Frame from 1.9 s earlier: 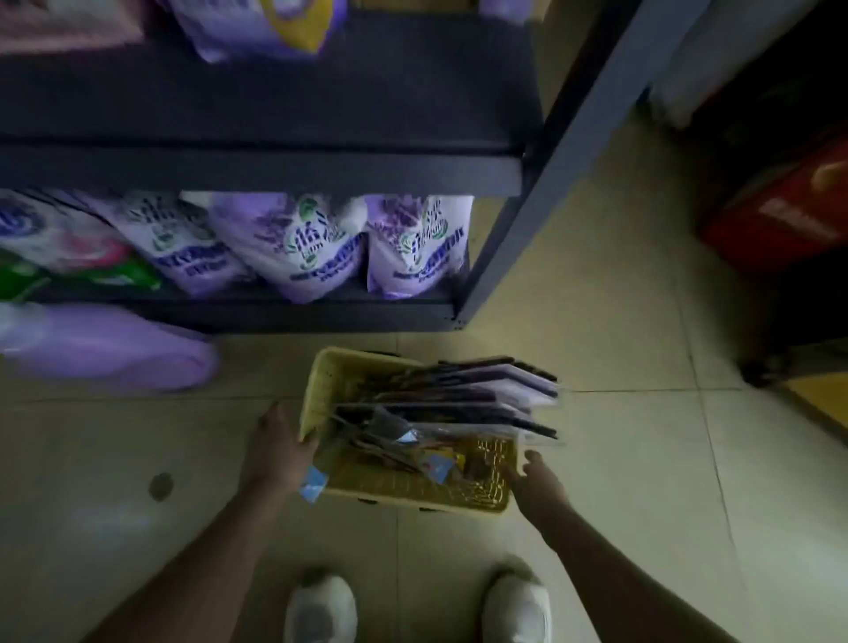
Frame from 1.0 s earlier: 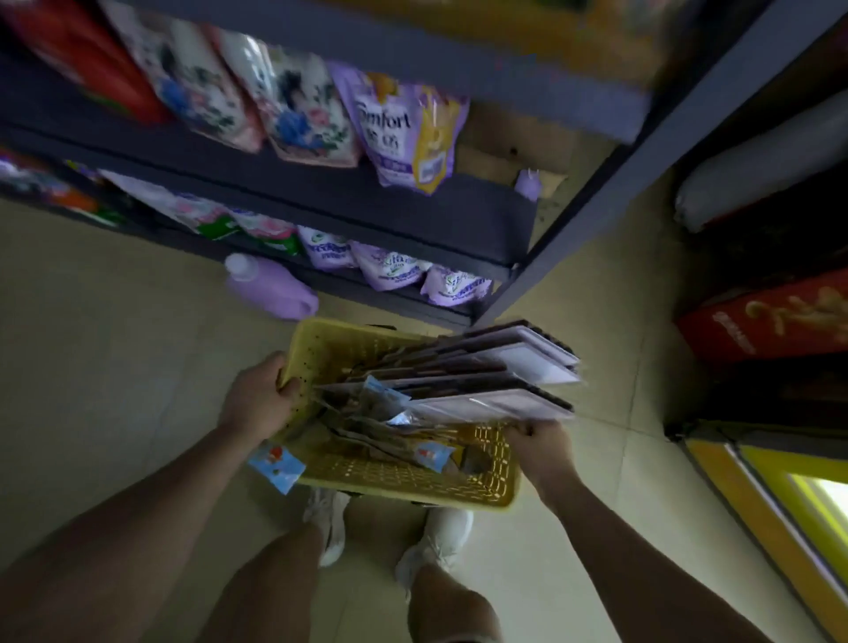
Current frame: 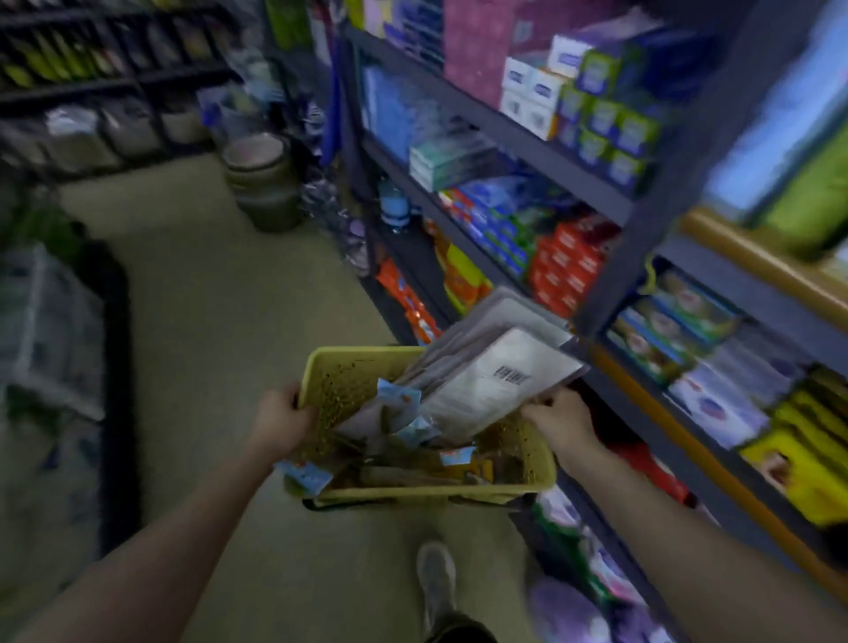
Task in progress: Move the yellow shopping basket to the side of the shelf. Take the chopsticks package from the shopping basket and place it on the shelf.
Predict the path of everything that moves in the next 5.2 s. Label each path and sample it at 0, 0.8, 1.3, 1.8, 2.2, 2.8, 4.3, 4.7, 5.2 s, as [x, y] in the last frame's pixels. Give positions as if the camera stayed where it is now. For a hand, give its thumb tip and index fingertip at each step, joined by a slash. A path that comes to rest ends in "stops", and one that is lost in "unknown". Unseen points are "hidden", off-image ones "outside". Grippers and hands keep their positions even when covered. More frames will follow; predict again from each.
yellow shopping basket: [421, 424] [218, 173] [199, 102] [182, 67] [204, 67] [246, 115] stops
stack of chopsticks packages: [477, 374] [477, 374] [477, 374] [477, 374] [477, 374] [477, 374] [256, 110] [257, 109] [240, 59]
left hand: [311, 407]/[311, 410] [140, 167]/[144, 169] [144, 96]/[145, 97] [139, 66]/[138, 62] [172, 55]/[170, 56] [236, 106]/[235, 103] [249, 109]/[261, 109] [249, 92]/[254, 84] [234, 50]/[237, 39]
right hand: [520, 409]/[521, 403] [278, 159]/[280, 158] [249, 96]/[248, 93] [223, 69]/[221, 65] [240, 76]/[241, 74] [261, 126]/[259, 120] [264, 105]/[273, 106] [274, 129]/[282, 131] [255, 68]/[261, 71]

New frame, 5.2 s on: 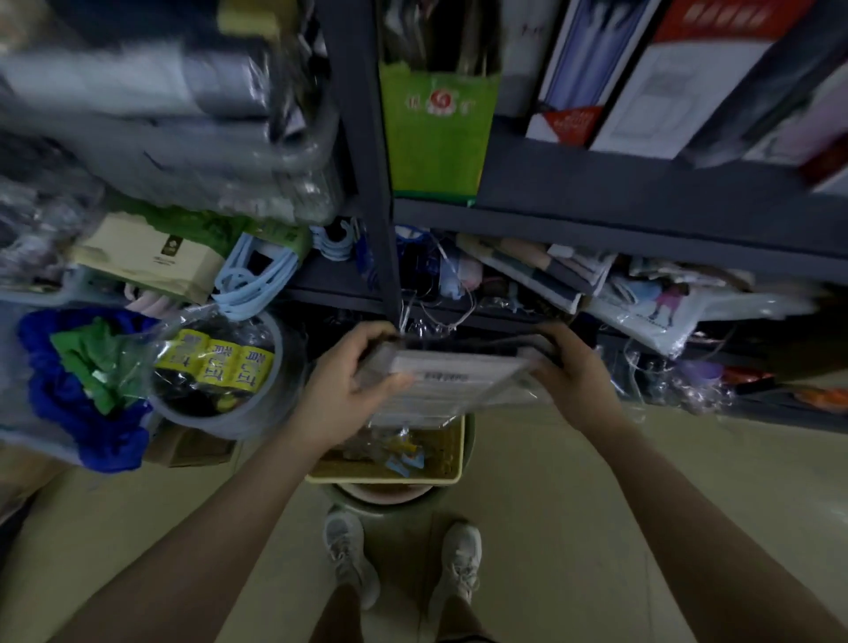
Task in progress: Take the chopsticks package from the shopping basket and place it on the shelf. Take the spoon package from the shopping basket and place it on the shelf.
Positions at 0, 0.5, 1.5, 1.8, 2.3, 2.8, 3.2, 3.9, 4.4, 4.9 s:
stack of chopsticks packages: [453, 377] [502, 233] outside outside outside outside outside hidden hidden hidden
spoon packages with white cards: hidden [370, 445] [370, 445] [370, 445] [370, 445] [370, 445] [370, 445] [370, 445] [385, 411] [412, 407]
left hand: [417, 373]/[401, 333] [445, 197]/[389, 90] unknown
right hand: [523, 355]/[522, 340] outside outside unknown

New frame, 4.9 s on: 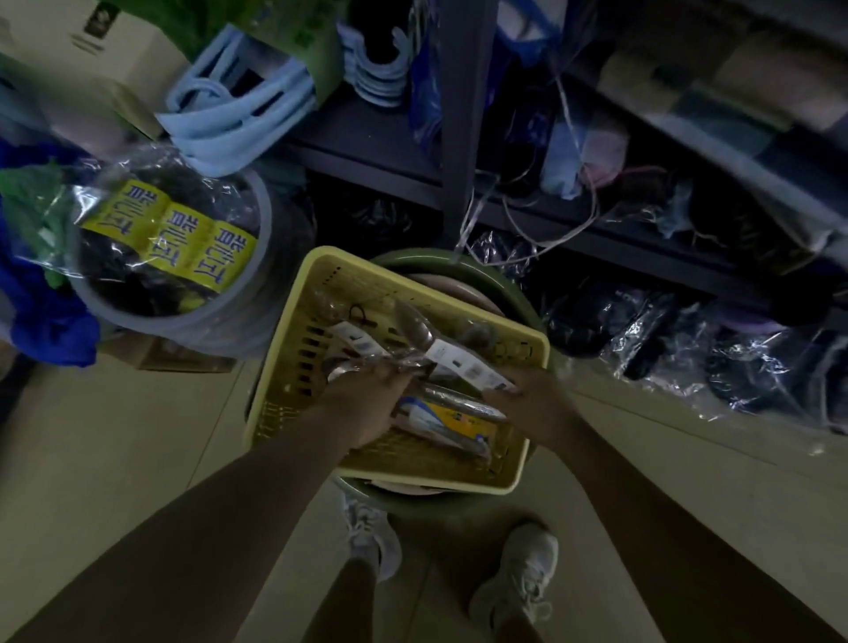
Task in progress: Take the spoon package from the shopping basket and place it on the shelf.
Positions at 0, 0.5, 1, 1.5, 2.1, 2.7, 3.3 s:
spoon packages with white cards: [457, 358] [487, 370] outside hidden hidden hidden hidden
spoon package with yellow card: [444, 422] [434, 428] outside hidden hidden hidden hidden
left hand: [393, 411]/[412, 363] [413, 413]/[412, 400] outside unknown
right hand: [485, 389]/[485, 387] [516, 398]/[510, 371] outside unknown

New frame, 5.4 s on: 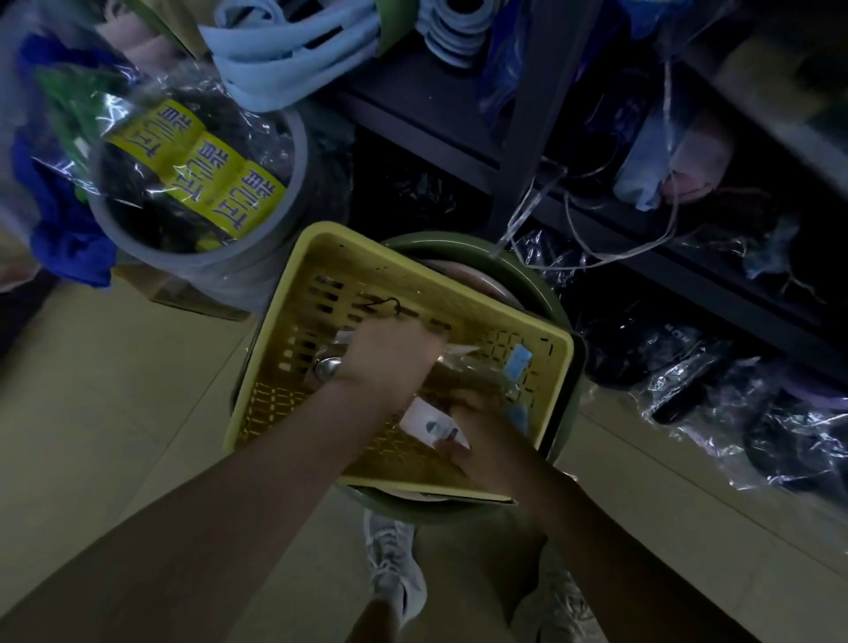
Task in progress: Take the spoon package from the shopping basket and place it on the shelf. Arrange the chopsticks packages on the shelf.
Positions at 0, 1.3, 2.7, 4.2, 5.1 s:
clear spoon package with card: [398, 355] [720, 310] hidden hidden hidden
bunch of spoon packages: [450, 422] outside hidden hidden hidden
left hand: [412, 356]/[421, 341] [619, 328]/[572, 294] unknown

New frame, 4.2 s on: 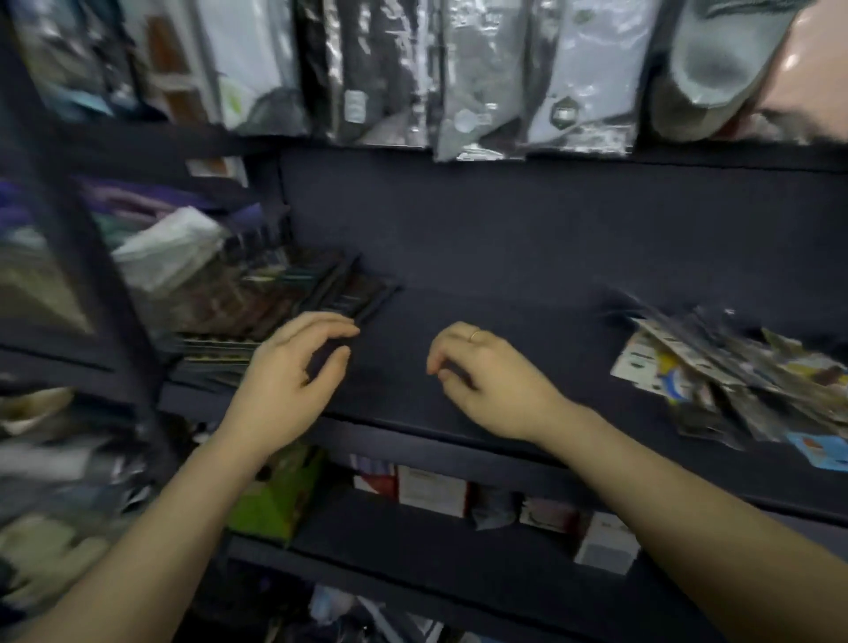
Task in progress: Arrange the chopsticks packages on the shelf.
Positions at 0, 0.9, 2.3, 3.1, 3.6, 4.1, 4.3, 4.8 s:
stack of chopsticks packages: [272, 305] [348, 339] [388, 334] [414, 396] [405, 370] [446, 212] [463, 248] [470, 273]
left hand: [351, 345]/[361, 333] [209, 323]/[217, 296] [272, 380]/[302, 329] [294, 429]/[284, 396] [329, 467]/[314, 414] [392, 262]/[315, 150] [397, 266]/[335, 161] [396, 218]/[338, 127]
right hand: [442, 372]/[430, 371] [255, 294]/[273, 264] [370, 319]/[368, 323] [350, 397]/[344, 402] [344, 372]/[423, 351] [406, 252]/[436, 181] [412, 249]/[451, 190] [412, 172]/[454, 129]

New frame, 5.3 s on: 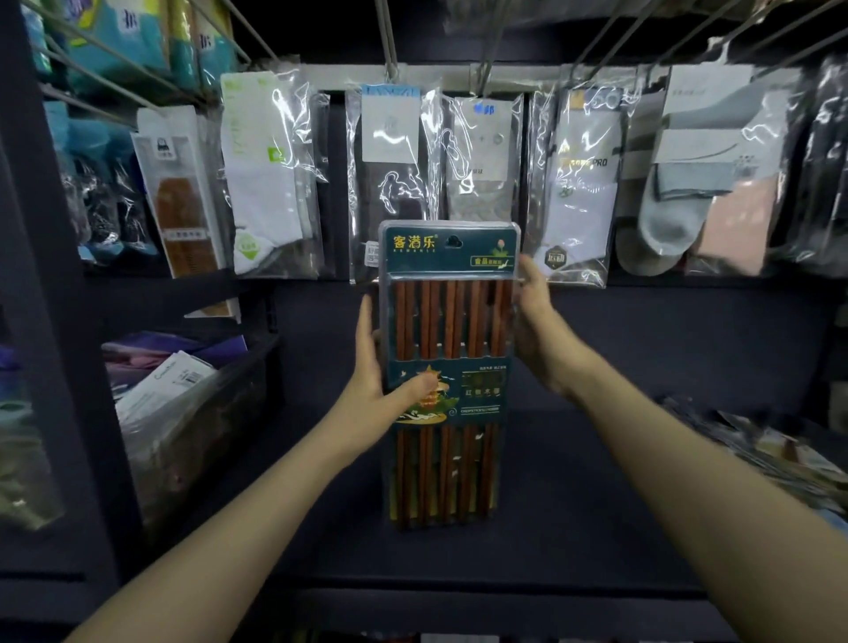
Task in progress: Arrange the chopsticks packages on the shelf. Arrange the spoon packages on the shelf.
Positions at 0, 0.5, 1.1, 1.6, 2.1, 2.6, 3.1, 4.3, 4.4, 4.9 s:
stack of chopsticks packages: [447, 374] [395, 412] [346, 454] [326, 444] [289, 439] [265, 424] stops
clear spoon package with card: hidden hidden hidden hidden hidden [685, 442] [668, 444] [670, 421] [664, 413] [656, 437]
bunch of spoon packages: [768, 451] [768, 451] [768, 451] [768, 451] [768, 451] [768, 451] [768, 451] [768, 451] [768, 451] [823, 463]
spoon package with blue header: hidden hidden hidden hidden hidden hidden hidden [601, 462] [590, 466] [620, 499]
left hand: [433, 378]/[363, 297] [379, 423]/[352, 367] [317, 538]/[302, 452] [250, 583]/[277, 488] [283, 554]/[275, 487] [590, 494]/[585, 454] [653, 437]/[640, 418] [603, 425]/[604, 426] [601, 432]/[584, 432] [616, 497]/[636, 491]
right hand: [486, 283]/[493, 261] [392, 368]/[416, 371] [331, 400]/[326, 431] [294, 457]/[314, 450] [326, 433]/[321, 447] [676, 455]/[668, 448] [699, 437]/[693, 431] [700, 437]/[675, 425] [699, 426]/[678, 411] [701, 431]/[691, 419]

